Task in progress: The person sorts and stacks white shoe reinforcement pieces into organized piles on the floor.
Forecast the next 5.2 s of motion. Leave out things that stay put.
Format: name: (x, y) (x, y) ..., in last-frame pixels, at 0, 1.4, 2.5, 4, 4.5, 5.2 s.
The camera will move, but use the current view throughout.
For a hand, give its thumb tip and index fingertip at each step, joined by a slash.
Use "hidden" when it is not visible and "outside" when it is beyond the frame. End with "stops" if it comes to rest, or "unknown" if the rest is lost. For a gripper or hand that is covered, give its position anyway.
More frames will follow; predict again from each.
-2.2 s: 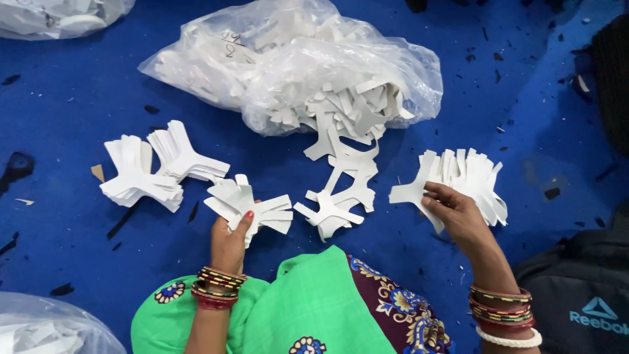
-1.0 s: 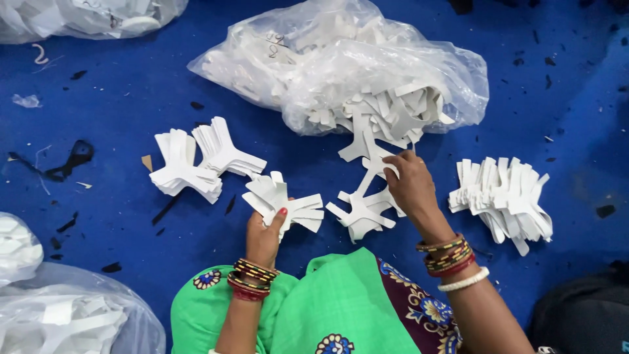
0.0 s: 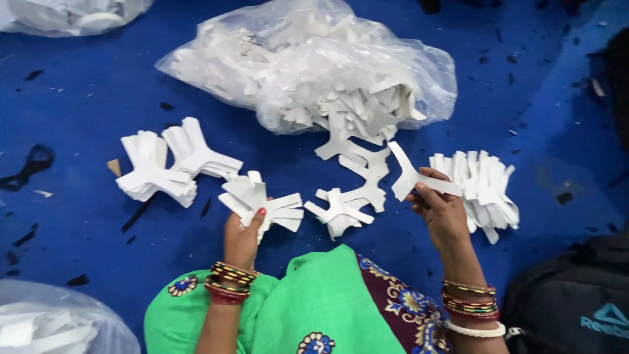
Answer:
stack of white Y-shaped pieces: (258, 205) (259, 205) (271, 212) (270, 208) (270, 205) (266, 212)
white Y-shaped piece: (410, 178) (480, 195) (480, 195) (480, 195) hidden hidden
white Y-shaped piece: (371, 192) (374, 182) (310, 223) (268, 206) hidden hidden
white Y-shaped piece: (374, 172) (374, 172) (374, 172) (382, 212) (479, 194) (478, 196)
white Y-shaped piece: (374, 157) (374, 157) (374, 157) (374, 157) (374, 157) (397, 191)
left hand: (264, 210)/(266, 199) (264, 209)/(265, 198) (268, 211)/(280, 206) (272, 210)/(272, 200) (271, 209)/(271, 199) (268, 215)/(269, 205)
right hand: (420, 186)/(422, 171) (373, 192)/(368, 173) (322, 222)/(318, 217) (388, 219)/(384, 202) (479, 200)/(478, 196) (398, 194)/(404, 181)

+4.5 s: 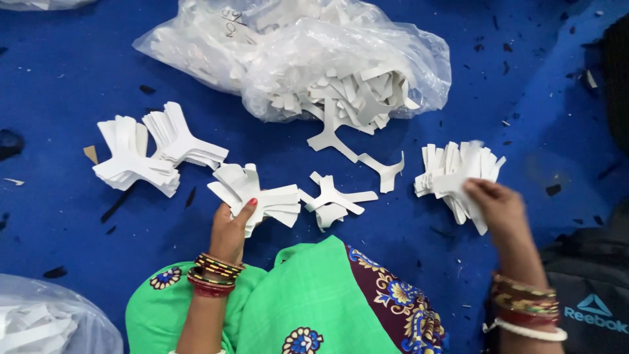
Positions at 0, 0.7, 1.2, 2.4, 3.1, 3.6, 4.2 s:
stack of white Y-shaped pieces: (252, 197) (248, 204) (262, 206) (254, 202) (257, 203) (256, 207) (252, 200)
white Y-shaped piece: (387, 172) (383, 180) (319, 205) (253, 200) hidden hidden hidden
white Y-shaped piece: (329, 195) (329, 195) hidden (330, 201) (384, 210) (290, 203) (257, 197)
left hand: (253, 201)/(253, 190) (250, 208)/(251, 197) (263, 210)/(264, 200) (255, 204)/(258, 194) (258, 206)/(260, 197) (259, 209)/(258, 200) (260, 204)/(266, 199)
right hand: (464, 188)/(463, 184) (384, 183)/(390, 170) (328, 201)/(326, 197) (336, 204)/(321, 190) (383, 210)/(389, 191) (307, 205)/(318, 206) (269, 206)/(272, 200)

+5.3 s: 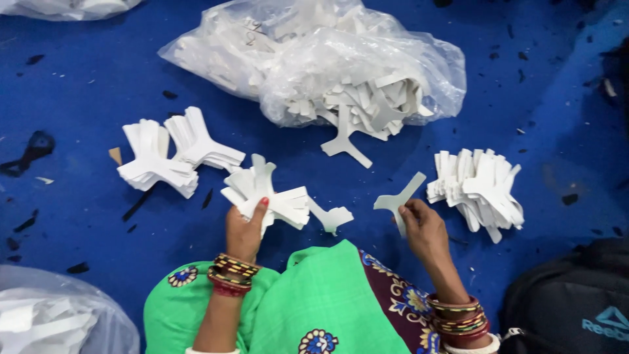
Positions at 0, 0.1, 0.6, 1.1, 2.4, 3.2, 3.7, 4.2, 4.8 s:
stack of white Y-shaped pieces: (263, 197) (266, 194) (247, 196) (242, 197) (264, 198) (257, 201) (265, 198) stops
white Y-shaped piece: (396, 203) (420, 197) (476, 191) (476, 191) hidden hidden hidden hidden hidden
white Y-shaped piece: (331, 218) (331, 218) (331, 218) (345, 198) (499, 167) (485, 185) (485, 185) (485, 185) hidden
white Y-shaped piece: (342, 143) (342, 143) (342, 143) (342, 143) (342, 143) (338, 142) (352, 153) (343, 181) (447, 163)
left hand: (266, 201)/(267, 194) (269, 200)/(269, 194) (250, 201)/(249, 194) (245, 201)/(243, 193) (268, 202)/(266, 195) (259, 205)/(259, 199) (267, 202)/(266, 195) stops
right hand: (401, 209)/(402, 209) (429, 202)/(428, 200) (415, 191)/(418, 183) (345, 208)/(355, 205) (504, 178)/(515, 170) (331, 145)/(349, 135) (357, 166)/(358, 161) (358, 194)/(367, 188) (460, 183)/(459, 178)

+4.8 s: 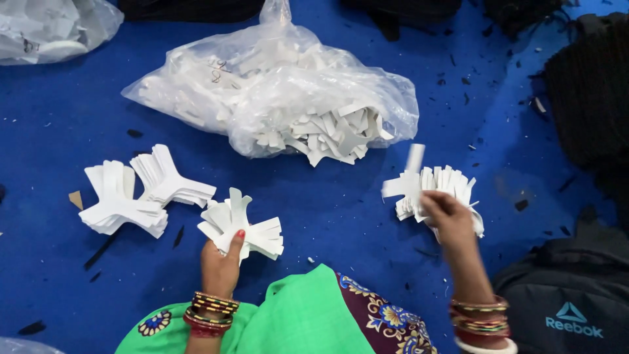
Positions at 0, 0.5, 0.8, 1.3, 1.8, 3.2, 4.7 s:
stack of white Y-shaped pieces: (239, 229) (239, 231) (238, 236) (232, 231) (224, 227) (229, 231) (235, 231)
white Y-shaped piece: (409, 184) (450, 194) (443, 194) (443, 194) (443, 194) (443, 194) hidden
white Y-shaped piece: hidden hidden hidden hidden hidden (369, 206) (435, 204)
white Y-shaped piece: hidden hidden hidden hidden (333, 225) (330, 254) (232, 228)
left hand: (241, 233)/(240, 227) (242, 235)/(239, 230) (239, 237)/(236, 231) (234, 234)/(232, 226) (228, 230)/(227, 224) (232, 233)/(231, 228) (234, 232)/(233, 224)
right hand: (423, 201)/(422, 196) (458, 208)/(468, 205) (372, 169)/(379, 156) (344, 121)/(350, 99) (320, 220)/(328, 186) (360, 205)/(365, 192) (348, 243)/(332, 231)

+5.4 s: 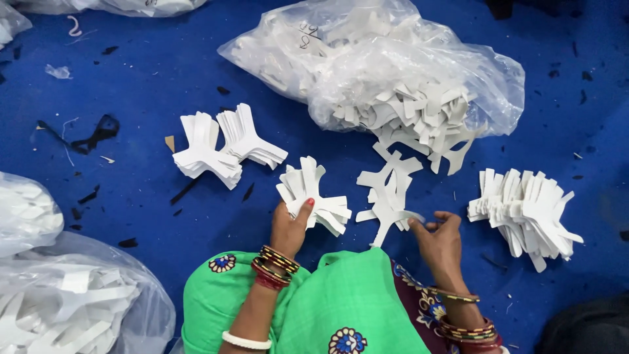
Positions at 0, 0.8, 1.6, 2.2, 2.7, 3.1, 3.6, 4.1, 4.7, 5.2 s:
stack of white Y-shaped pieces: (311, 199) (329, 217) (311, 199) (311, 201) (307, 203) (333, 230) (330, 219) (320, 210) (311, 206) (312, 207)
white Y-shaped piece: (389, 215) (335, 203) (313, 196) hidden hidden hidden hidden hidden hidden hidden
white Y-shaped piece: (378, 180) (378, 180) (378, 180) (383, 180) (394, 212) (326, 213) (329, 208) (322, 208) (312, 204) (312, 205)
white Y-shaped piece: (400, 166) (400, 166) (400, 166) (400, 166) (400, 166) (400, 166) (400, 166) (400, 166) (399, 170) (411, 177)
left hand: (311, 201)/(310, 194) (310, 206)/(326, 204) (310, 200)/(311, 195) (309, 202)/(310, 197) (305, 204)/(307, 202) (323, 225)/(331, 216) (306, 218)/(320, 214) (314, 213)/(322, 212) (303, 203)/(312, 199) (303, 205)/(310, 201)
right hand: (412, 220)/(435, 216) (343, 190)/(334, 183) (394, 217)/(404, 203) (373, 194)/(386, 181) (407, 221)/(392, 203) (334, 214)/(328, 216) (342, 209)/(342, 191) (324, 237)/(335, 219) (392, 174)/(399, 161) (422, 176)/(429, 164)

